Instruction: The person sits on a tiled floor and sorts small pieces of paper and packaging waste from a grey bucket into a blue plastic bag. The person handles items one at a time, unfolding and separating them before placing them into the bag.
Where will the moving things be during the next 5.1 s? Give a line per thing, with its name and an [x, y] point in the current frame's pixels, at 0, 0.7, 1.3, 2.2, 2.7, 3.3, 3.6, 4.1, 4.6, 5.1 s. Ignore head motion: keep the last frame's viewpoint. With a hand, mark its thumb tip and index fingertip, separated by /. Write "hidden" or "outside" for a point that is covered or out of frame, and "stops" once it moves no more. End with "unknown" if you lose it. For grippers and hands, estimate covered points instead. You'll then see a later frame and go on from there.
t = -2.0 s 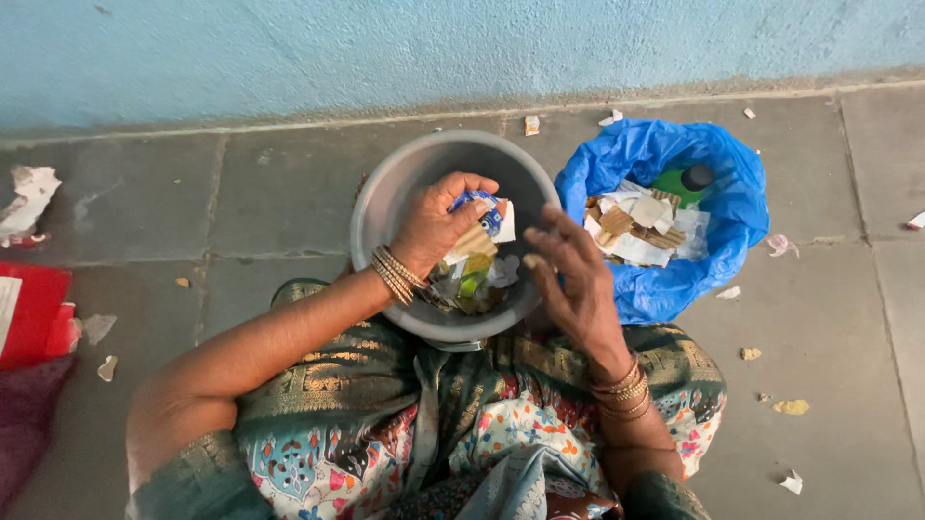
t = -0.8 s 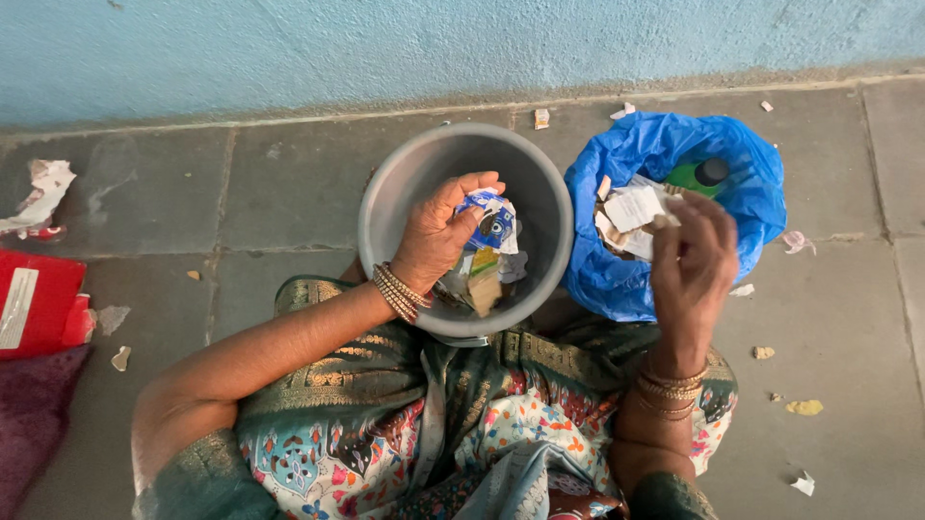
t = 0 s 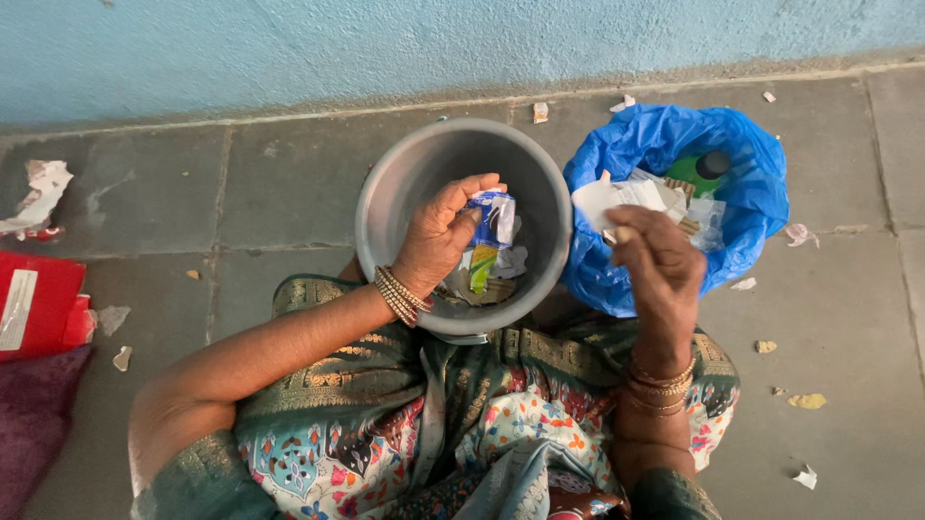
blue and white wrapper: [490, 220] [505, 227] [648, 188] [647, 209] stops
torn white paper piece: [597, 201] [616, 214] [616, 214] [616, 214] [616, 214] [616, 214] [616, 214] [616, 214] [616, 214] hidden
small white paper scrap: hidden [500, 204] [495, 224] [545, 255] [671, 207] hidden hidden hidden [654, 207] [654, 207]
yellow and green wrapper: [481, 269] [481, 269] [481, 269] [481, 269] [481, 269] hidden hidden hidden [502, 253] [551, 231]
left hand: [477, 214]/[494, 178] [488, 227]/[506, 191] [488, 224]/[505, 198] [507, 253]/[522, 225] [482, 269]/[519, 239] [462, 288]/[492, 288] [463, 303]/[493, 298] [467, 286]/[476, 284] [499, 220]/[508, 227] [485, 210]/[492, 214]
right hand: [621, 237]/[613, 219] [535, 289]/[523, 255] [674, 225]/[673, 212] [571, 251]/[571, 242] [676, 219]/[686, 197] [660, 223]/[665, 199] [649, 221]/[656, 201] [624, 229]/[633, 209] [516, 268]/[520, 229] [632, 238]/[627, 225]

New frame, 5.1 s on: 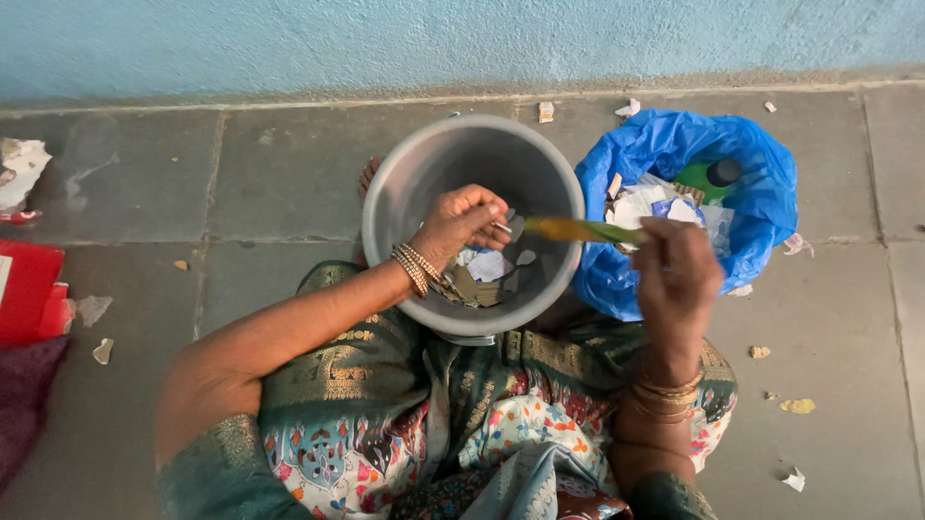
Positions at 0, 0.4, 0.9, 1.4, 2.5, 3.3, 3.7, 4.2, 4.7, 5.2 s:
yellow and green wrapper: [581, 231] [650, 218] stops
red and white carton scrap: hidden hidden hidden hidden hidden [497, 191] [506, 221] [522, 216] [652, 184] [654, 227]
yellow printed sachet: hidden hidden hidden hidden hidden [480, 253] [482, 270] [482, 274] [481, 275] [485, 241]
folded white paper piece: hidden hidden hidden hidden hidden hidden hidden hidden [508, 236] [494, 193]
brown cardboard strip: hidden hidden hidden hidden hidden [479, 175] [496, 201] [502, 199] [499, 207] [468, 171]
left hand: [495, 207]/[500, 211] [479, 241]/[484, 222] [463, 270]/[515, 225] [449, 286]/[466, 277] [430, 286]/[437, 279] [488, 221]/[498, 201] [495, 244]/[505, 228] [494, 248]/[508, 232] [491, 248]/[503, 226] [481, 213]/[487, 196]
right hand: [648, 240]/[645, 228] [735, 233]/[737, 219] [701, 225]/[699, 215] [696, 224]/[697, 213] [589, 245]/[620, 235] [556, 242]/[556, 211] [544, 243]/[536, 218] [550, 247]/[546, 219] [679, 213]/[677, 191] [538, 264]/[526, 252]

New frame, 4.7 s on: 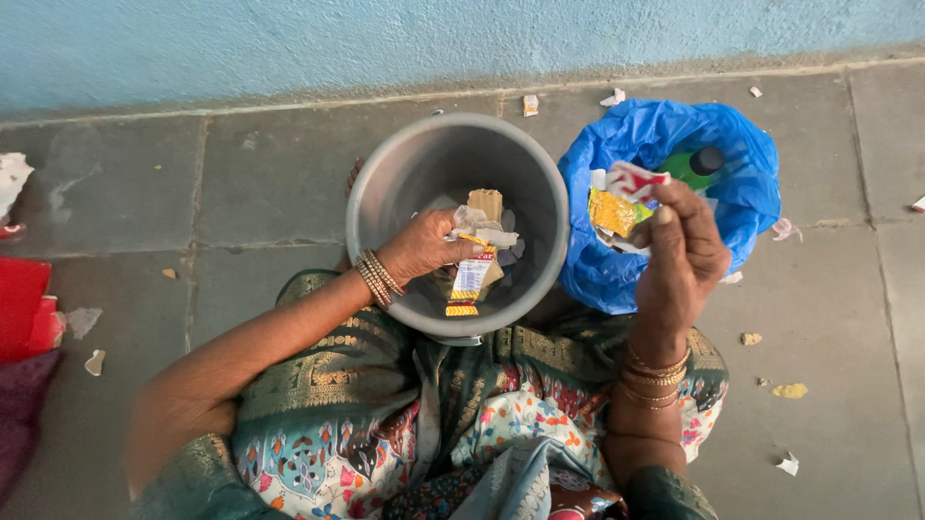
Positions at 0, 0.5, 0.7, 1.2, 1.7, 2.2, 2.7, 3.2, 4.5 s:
red and white carton scrap: [636, 182] [639, 225] [639, 225] [639, 225] hidden hidden hidden hidden hidden
yellow printed sachet: [470, 277] [473, 243] [472, 240] [486, 232] [612, 182] [616, 203] stops
folded white paper piece: [496, 237] [480, 194] [476, 190] [472, 184] [479, 193] [499, 230] [534, 233] [553, 216] [615, 200]
brown cardboard strip: [486, 208] [453, 173] [446, 168] [433, 164] [441, 166] [478, 196] [483, 214] [482, 213] [535, 230]
clear and blue plastic scrap: hidden hidden hidden hidden [479, 233] [479, 264] [480, 268] [480, 269] [484, 295]
crumpled white paper: hidden [443, 192] [437, 190] [430, 188] [438, 192] [463, 217] [468, 225] [466, 225] [473, 247]
left hand: [479, 249]/[491, 227] [468, 215]/[473, 197] [466, 209]/[472, 191] [458, 201]/[463, 186] [459, 203]/[470, 191] [478, 236]/[488, 224] [483, 242]/[487, 236] [480, 241]/[486, 235] [475, 248]/[485, 269]
right hand: [663, 210]/[661, 188] [525, 265]/[512, 254] [498, 286]/[481, 264] [525, 273]/[510, 267] [634, 245]/[621, 236] [569, 269]/[557, 244] [575, 259]/[563, 242] [592, 254]/[582, 232] [582, 253]/[566, 230]

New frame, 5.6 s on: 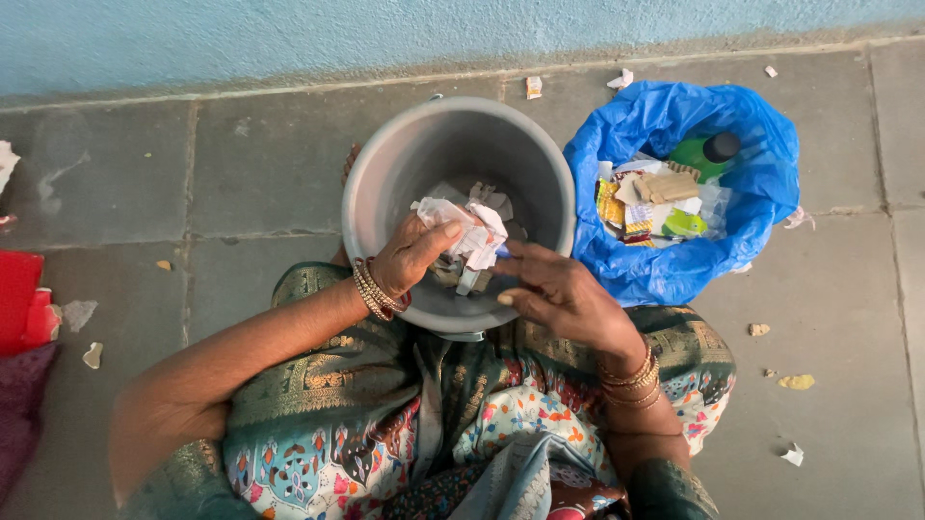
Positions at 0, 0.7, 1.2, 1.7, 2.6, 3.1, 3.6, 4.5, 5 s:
clear and blue plastic scrap: [500, 251] [609, 194] hidden hidden hidden hidden hidden hidden hidden
crumpled white paper: [474, 233] [471, 231] [489, 241] [632, 199] [632, 199] [632, 199] [632, 199] hidden hidden
thin white paper scrap: hidden hidden hidden [483, 264] [487, 251] [553, 226] hidden hidden hidden
left hand: [455, 229]/[481, 230] [454, 228]/[476, 234] [463, 239]/[487, 245] [478, 253]/[481, 259] [482, 246]/[480, 254] [477, 235]/[481, 257] [469, 243]/[486, 251] [480, 263]/[516, 233] [441, 279]/[496, 284]
right hand: [512, 301]/[498, 272] [631, 232]/[622, 204] [531, 277]/[520, 241] [588, 254]/[578, 233] [550, 261]/[546, 230] [582, 235]/[577, 220] [497, 264]/[498, 225] [668, 215]/[688, 187] [666, 214]/[685, 185]

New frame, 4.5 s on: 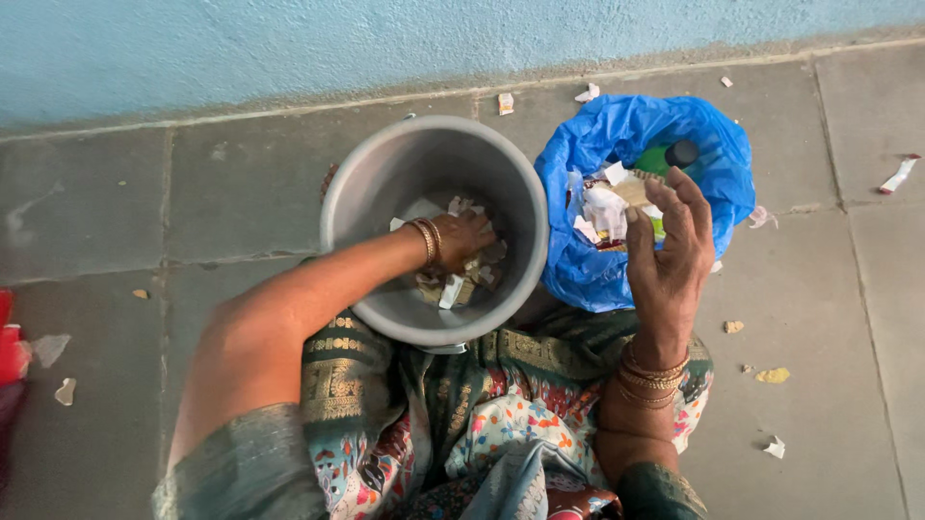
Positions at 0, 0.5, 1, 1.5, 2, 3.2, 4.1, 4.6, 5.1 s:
square cardboard piece: hidden hidden hidden hidden [462, 195] [599, 177] stops
folded printed leaflet piece: hidden hidden hidden hidden [450, 236] [460, 235] [461, 248] [463, 247] [482, 240]
left hand: [461, 271]/[495, 240] [424, 289]/[478, 291] [452, 271]/[472, 273] [457, 244]/[466, 243] [461, 207]/[468, 200] [459, 198]/[458, 194] [462, 207]/[464, 200] [463, 206]/[463, 198] [449, 193]/[455, 193]
right hand: [636, 214]/[652, 187] [634, 214]/[650, 185] [619, 215]/[634, 183] [592, 221]/[601, 188] [535, 246]/[525, 230] [540, 249]/[529, 224] [510, 257]/[494, 233] [517, 255]/[503, 229] [521, 245]/[512, 220]

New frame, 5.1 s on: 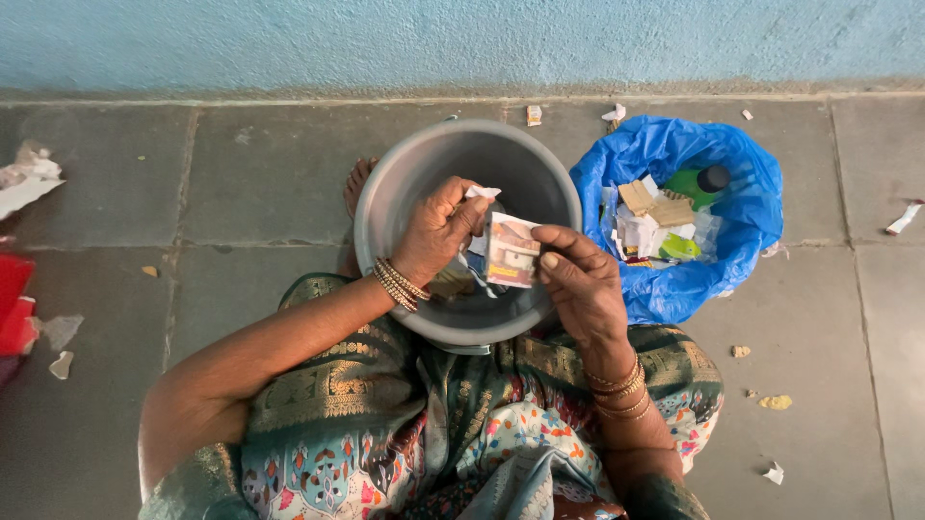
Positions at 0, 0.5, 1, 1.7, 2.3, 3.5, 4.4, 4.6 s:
folded printed leaflet piece: [512, 250] [514, 249] [518, 238] [510, 252] [515, 257] [512, 257] [502, 233] [503, 233]
left hand: [484, 202]/[488, 202] [494, 222]/[500, 236] [504, 261]/[512, 257] [499, 280]/[504, 271] [489, 260]/[490, 265] [492, 268]/[497, 255] [492, 273]/[498, 254] [484, 262]/[485, 263]
right hand: [550, 258]/[542, 233] [540, 254]/[544, 227] [537, 257]/[542, 225] [513, 275]/[515, 238] [539, 256]/[537, 235] [532, 258]/[533, 236] [515, 273]/[507, 258] [505, 275]/[513, 258]

